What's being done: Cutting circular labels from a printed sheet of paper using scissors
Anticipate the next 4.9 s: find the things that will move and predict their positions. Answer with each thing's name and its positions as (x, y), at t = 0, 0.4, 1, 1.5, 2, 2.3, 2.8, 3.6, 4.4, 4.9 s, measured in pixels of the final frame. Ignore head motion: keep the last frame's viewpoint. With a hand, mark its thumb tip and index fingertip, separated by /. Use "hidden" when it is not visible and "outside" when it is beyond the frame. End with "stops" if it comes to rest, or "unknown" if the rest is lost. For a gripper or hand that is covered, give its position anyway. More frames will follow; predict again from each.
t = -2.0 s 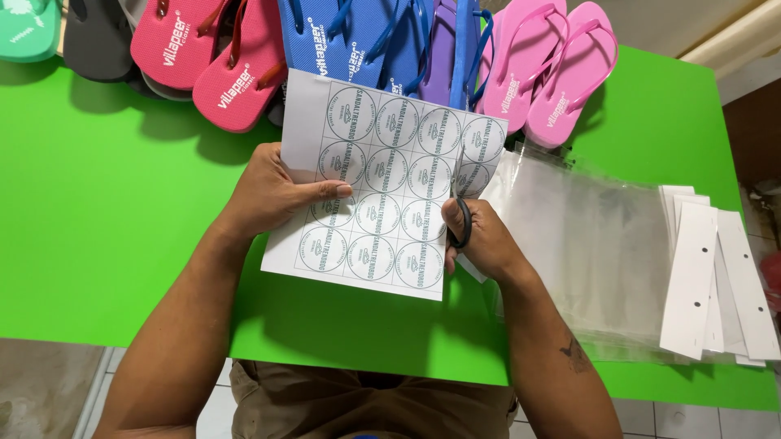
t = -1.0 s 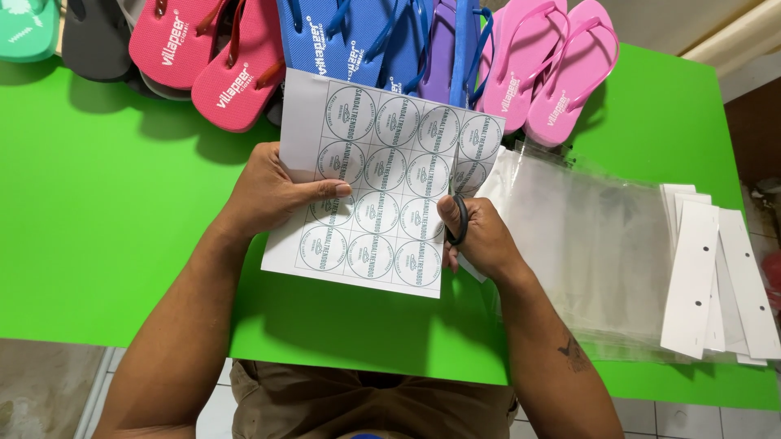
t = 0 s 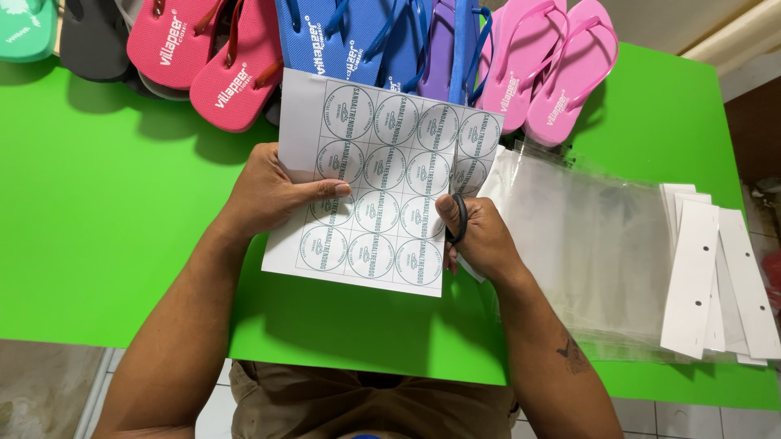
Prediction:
printed sheet of round labels: (366, 185) (367, 186) (367, 192) (368, 194) (369, 194) (369, 193) (369, 195) stops
left hand: (350, 189)/(342, 174) (350, 190)/(342, 176) (347, 199)/(345, 183) (349, 203)/(347, 183) (349, 201)/(348, 182) (349, 201)/(348, 182) (349, 202)/(347, 184) (350, 209)/(349, 186) stops

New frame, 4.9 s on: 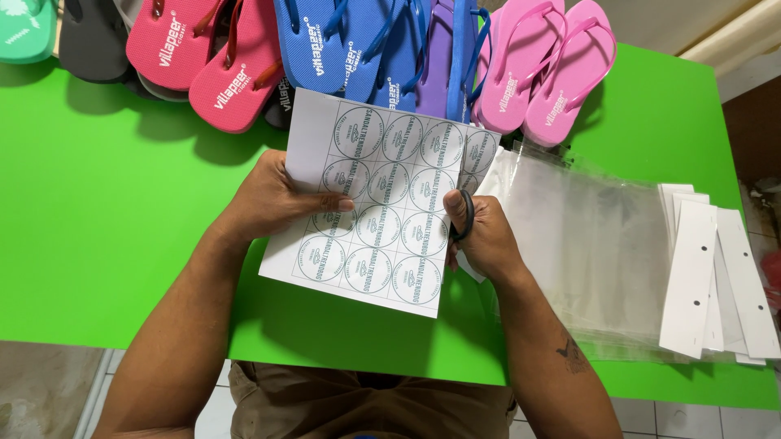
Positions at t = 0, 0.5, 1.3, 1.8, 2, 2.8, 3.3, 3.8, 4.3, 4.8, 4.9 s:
black-handled scissors: (465, 198) (464, 198) (468, 197) (468, 197) (467, 197) (467, 197) (468, 197) (471, 195) (491, 182) (532, 178) (534, 177)
printed sheet of round labels: (367, 201) (368, 201) (368, 208) (368, 208) (367, 208) (366, 207) (367, 209) (365, 208) (354, 189) (229, 210) (230, 210)
left hand: (348, 210)/(347, 187) (349, 211)/(348, 187) (350, 216)/(349, 194) (351, 217)/(348, 194) (352, 217)/(349, 195) (351, 216)/(348, 195) (349, 217)/(348, 196) (352, 214)/(344, 199) (337, 175)/(320, 173) (216, 204)/(199, 206) (202, 198)/(184, 197)
right hand: (446, 189)/(446, 241) (444, 191)/(445, 240) (450, 187)/(445, 239) (448, 187)/(445, 239) (448, 187)/(444, 240) (447, 188)/(445, 239) (449, 186)/(444, 238) (453, 185)/(447, 235) (490, 171)/(454, 211) (535, 173)/(483, 195) (540, 171)/(485, 194)

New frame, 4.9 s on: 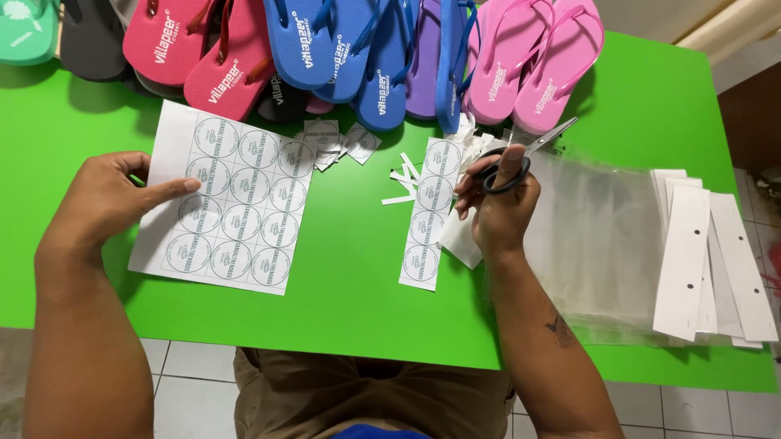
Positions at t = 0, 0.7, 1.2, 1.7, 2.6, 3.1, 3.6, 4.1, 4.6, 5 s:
black-handled scissors: (516, 157) (535, 162) (550, 163) (509, 160) (512, 154) (494, 154) (492, 151) (431, 187) stops
paper strip of four round labels: (431, 215) (431, 215) (433, 200) (426, 194) (404, 132) (367, 152) (370, 145) (355, 133) stops
left hand: (197, 187)/(180, 187) (407, 172)/(388, 165) (439, 171)/(426, 169) (417, 157)/(416, 183) (438, 189)/(422, 153) (427, 165)/(422, 169) (429, 161)/(422, 176) (412, 149)/(414, 148) stops
right hand: (520, 150)/(470, 177) (528, 143)/(490, 157) (543, 148)/(503, 155) (468, 153)/(500, 144) (472, 153)/(493, 148) (447, 162)/(473, 153) (452, 158)/(467, 153) (422, 185)/(407, 219) (415, 189)/(410, 225) (417, 190)/(412, 228)

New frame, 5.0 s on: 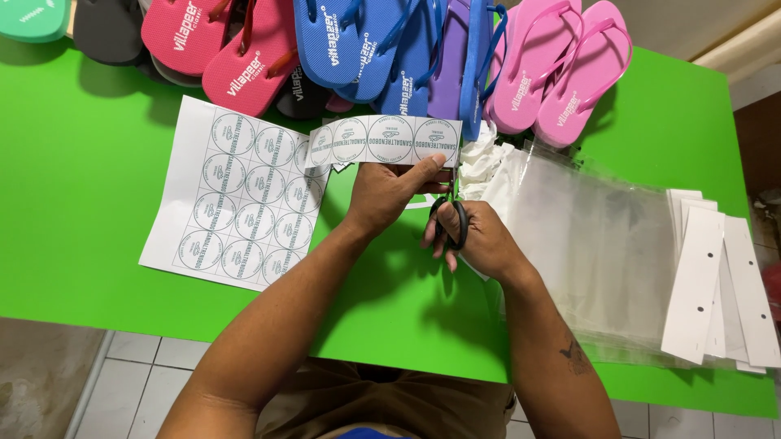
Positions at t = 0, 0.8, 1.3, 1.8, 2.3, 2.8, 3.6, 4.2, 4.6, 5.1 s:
right hand: (440, 200)/(430, 238) (437, 202)/(431, 241) (435, 201)/(431, 242) (433, 202)/(432, 244) (425, 207)/(427, 245) (431, 205)/(428, 243) (430, 206)/(429, 242) (428, 205)/(428, 241) (435, 201)/(432, 238) (436, 199)/(432, 239)

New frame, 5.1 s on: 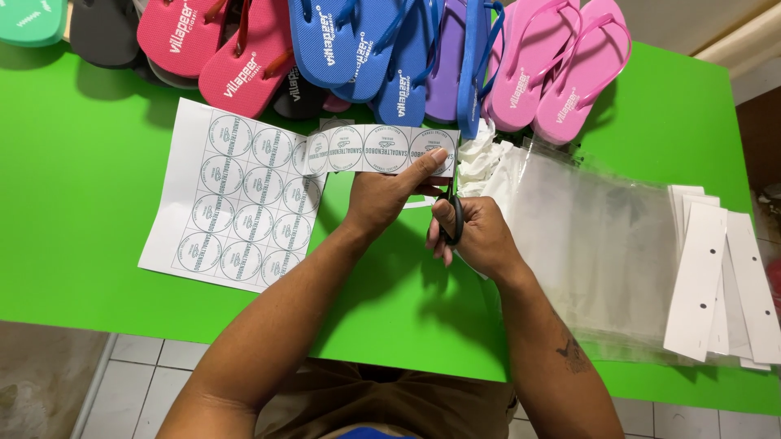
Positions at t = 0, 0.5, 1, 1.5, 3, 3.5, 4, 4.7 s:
black-handled scissors: (451, 198) (451, 198) (451, 197) (458, 196) (492, 180) (533, 177) (510, 172) (446, 205)
paper strip of four round labels: (381, 149) (380, 149) (380, 149) (387, 153) (384, 152) (406, 142) (392, 135) (401, 138)
left hand: (447, 159)/(439, 160) (447, 157)/(439, 158) (446, 159)/(438, 160) (445, 168)/(440, 163) (446, 166)/(433, 154) (443, 150)/(434, 155) (430, 146)/(424, 150) (438, 152)/(435, 154)
right hand: (433, 199)/(430, 239) (429, 200)/(429, 238) (429, 200)/(430, 239) (439, 196)/(434, 235) (466, 173)/(452, 188) (476, 170)/(504, 162) (492, 168)/(474, 176) (434, 204)/(424, 239)

